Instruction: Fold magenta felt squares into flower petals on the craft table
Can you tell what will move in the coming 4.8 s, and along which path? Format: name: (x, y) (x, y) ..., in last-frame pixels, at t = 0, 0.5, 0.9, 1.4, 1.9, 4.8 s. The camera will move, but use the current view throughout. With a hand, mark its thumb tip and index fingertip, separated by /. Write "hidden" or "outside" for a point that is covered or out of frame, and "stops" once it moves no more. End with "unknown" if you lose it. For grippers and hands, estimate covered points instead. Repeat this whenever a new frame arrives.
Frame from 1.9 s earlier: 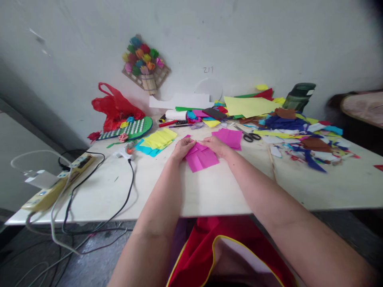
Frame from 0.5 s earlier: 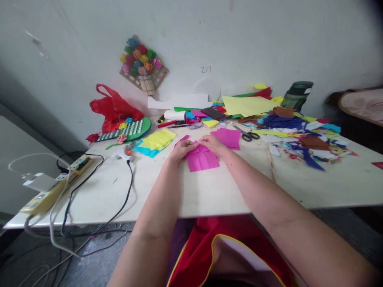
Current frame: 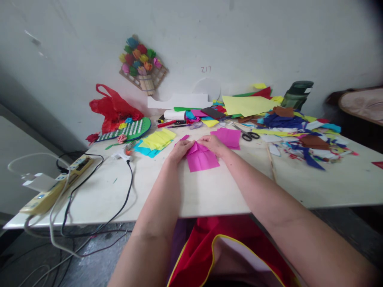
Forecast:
left hand: (196, 142)/(193, 149) (199, 145)/(194, 151) (195, 140)/(191, 149) (199, 150)/(195, 139) (198, 152)/(195, 140) unknown

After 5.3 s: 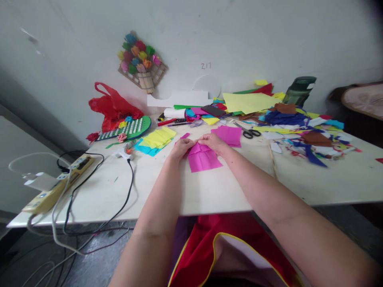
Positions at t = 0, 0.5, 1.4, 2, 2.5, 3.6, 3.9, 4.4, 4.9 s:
magenta square sheet: (203, 158) (201, 156) (202, 158) (201, 156) (201, 154) (200, 156) (201, 156) (197, 153) (197, 152)
left hand: (197, 142)/(193, 146) (196, 140)/(191, 145) (196, 137)/(192, 145) (197, 138)/(189, 148) (189, 132)/(191, 144) (195, 138)/(191, 143) (196, 139)/(192, 143) (191, 136)/(188, 141) (190, 135)/(187, 140)

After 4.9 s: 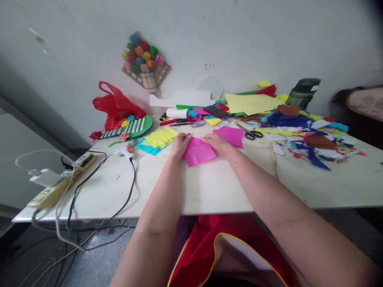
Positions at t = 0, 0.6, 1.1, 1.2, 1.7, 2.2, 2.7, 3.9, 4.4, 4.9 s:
magenta square sheet: (199, 152) (203, 156) (203, 154) (203, 154) (202, 150) (202, 153) (199, 147) (200, 138) (198, 142) (199, 144)
left hand: (192, 135)/(189, 140) (198, 135)/(196, 140) (198, 139)/(194, 144) (199, 140)/(194, 145) (198, 138)/(192, 145) (196, 135)/(192, 145) (190, 132)/(186, 139) (193, 134)/(188, 137) (191, 137)/(188, 142) (192, 138)/(190, 142)

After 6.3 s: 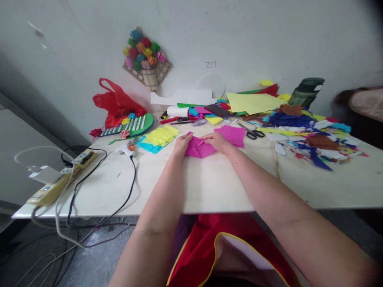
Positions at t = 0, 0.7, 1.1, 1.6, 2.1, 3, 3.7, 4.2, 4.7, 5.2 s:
magenta square sheet: (199, 147) (202, 148) (202, 149) (202, 149) (201, 149) (200, 148) (200, 149) (196, 136) (199, 141) (200, 143)
right hand: (205, 141)/(199, 140) (201, 136)/(204, 141) (200, 139)/(204, 143) (200, 140)/(203, 143) (201, 139)/(203, 143) (201, 137)/(206, 140) (203, 136)/(207, 140) (207, 127)/(202, 134) (204, 139)/(205, 139) (204, 139)/(203, 139)

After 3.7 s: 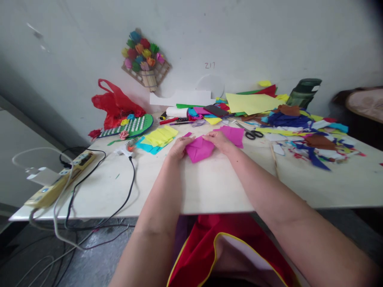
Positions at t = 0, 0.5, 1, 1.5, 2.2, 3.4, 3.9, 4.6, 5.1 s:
magenta square sheet: (199, 149) (195, 137) (198, 142) (199, 143) (199, 143) (198, 146) stops
left hand: (195, 137)/(195, 140) (189, 131)/(187, 136) unknown
right hand: (202, 137)/(206, 140) (206, 127)/(201, 135) (203, 140)/(204, 140) (203, 140)/(202, 139) (202, 139)/(200, 135) (206, 139)/(201, 138) (204, 132)/(201, 136) (204, 141)/(200, 139) (205, 141)/(200, 139)

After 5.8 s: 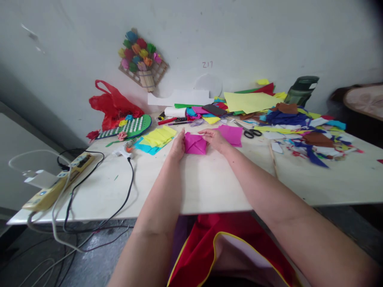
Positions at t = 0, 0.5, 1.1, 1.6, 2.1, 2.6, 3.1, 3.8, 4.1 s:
left hand: (186, 128)/(192, 134) (194, 135)/(194, 139) (188, 130)/(189, 140) (188, 132)/(185, 141) (189, 133)/(189, 139) (188, 134)/(188, 138) (185, 130)/(186, 138) (192, 134)/(189, 138) (192, 134)/(190, 138)
right hand: (202, 137)/(197, 134) (201, 137)/(197, 133) (202, 136)/(198, 132) (200, 140)/(196, 132) (199, 138)/(195, 132) (202, 140)/(194, 136) (203, 138)/(194, 137) (200, 134)/(201, 140) (199, 136)/(203, 140)

